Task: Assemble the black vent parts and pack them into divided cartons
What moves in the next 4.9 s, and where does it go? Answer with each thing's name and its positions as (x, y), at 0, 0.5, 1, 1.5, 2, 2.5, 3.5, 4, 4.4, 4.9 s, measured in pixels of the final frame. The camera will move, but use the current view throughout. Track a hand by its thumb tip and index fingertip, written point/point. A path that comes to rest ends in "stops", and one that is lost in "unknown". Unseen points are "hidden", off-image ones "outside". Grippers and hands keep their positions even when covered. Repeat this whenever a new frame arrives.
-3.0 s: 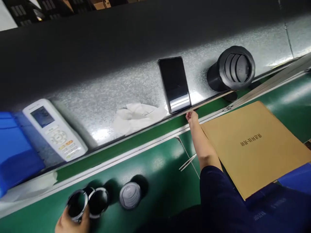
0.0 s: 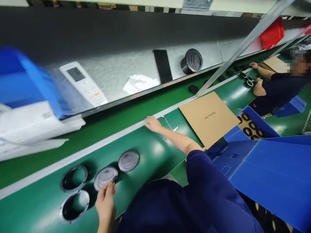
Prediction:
black round louvered vent: (193, 89) (193, 85) (172, 110) (90, 208) outside outside (62, 191) (79, 172) (90, 168) (90, 168)
blue corrugated plastic box: (272, 178) (272, 178) (272, 178) (272, 178) (272, 178) (272, 178) (272, 178) (272, 178) (272, 178) outside
right hand: (144, 124)/(145, 121) (192, 89)/(188, 89) (165, 96)/(167, 97) (107, 212)/(104, 221) outside/(80, 229) outside (62, 194)/(54, 182) (77, 179)/(77, 167) (127, 143)/(125, 137) outside/(304, 214)

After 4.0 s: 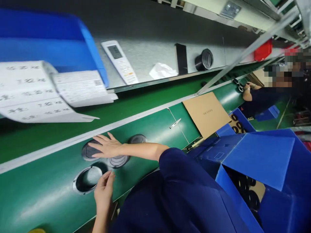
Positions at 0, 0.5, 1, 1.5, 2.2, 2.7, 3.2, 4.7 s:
blue corrugated plastic box: (260, 175) (260, 175) (290, 205) (249, 181) (250, 173) (247, 181) (242, 171) (224, 163)
bunch of black plastic rings: hidden (255, 197) (255, 197) (259, 197) (252, 191) (248, 190) (247, 188) (288, 211)
right hand: (91, 157)/(89, 146) (145, 124)/(142, 119) (283, 180)/(277, 174) (251, 199)/(259, 195) (244, 190)/(248, 179) (242, 190)/(242, 180) (241, 190)/(241, 181) outside

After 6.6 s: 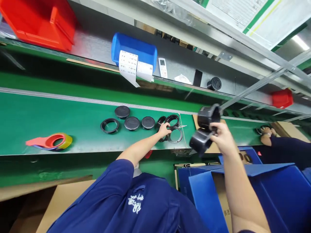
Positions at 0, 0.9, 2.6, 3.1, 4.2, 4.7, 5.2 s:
black round louvered vent: (148, 122) (148, 122) (121, 120) outside outside stops
black round louvered vent: (132, 123) (132, 123) outside outside outside stops
black round louvered vent: (122, 112) (122, 112) (122, 112) (122, 112) (122, 112) (115, 111) (117, 148)
bunch of black plastic rings: (170, 127) (146, 123) (151, 125) stops
bunch of black plastic rings: hidden (167, 122) hidden hidden (175, 126) stops
left hand: (171, 133)/(171, 128) (148, 128)/(148, 120) outside outside outside outside (110, 183)/(94, 167)

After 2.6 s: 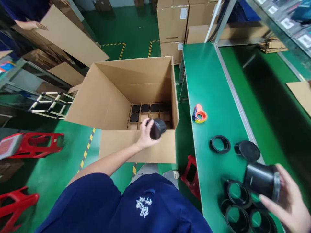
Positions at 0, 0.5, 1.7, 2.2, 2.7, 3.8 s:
black round louvered vent: (262, 182) (150, 113) (155, 116) stops
black round louvered vent: (157, 129) (144, 117) stops
black round louvered vent: (249, 151) (249, 151) (249, 151) (247, 145) (207, 163) (164, 119)
left hand: (159, 138)/(153, 121) (143, 122)/(144, 113) (146, 115)/(146, 114) (153, 128)/(152, 127) (184, 176)/(196, 157) (167, 121)/(168, 116)
right hand: (256, 192)/(274, 166) (150, 121)/(153, 110) (163, 130)/(162, 132) (253, 142)/(249, 145) (218, 167)/(220, 174) (152, 133)/(157, 130)

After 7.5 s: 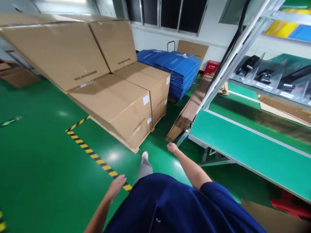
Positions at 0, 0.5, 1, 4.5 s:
left hand: (130, 176)/(128, 178) (141, 92)/(144, 93) (157, 76)/(158, 78) (192, 58)/(190, 58)

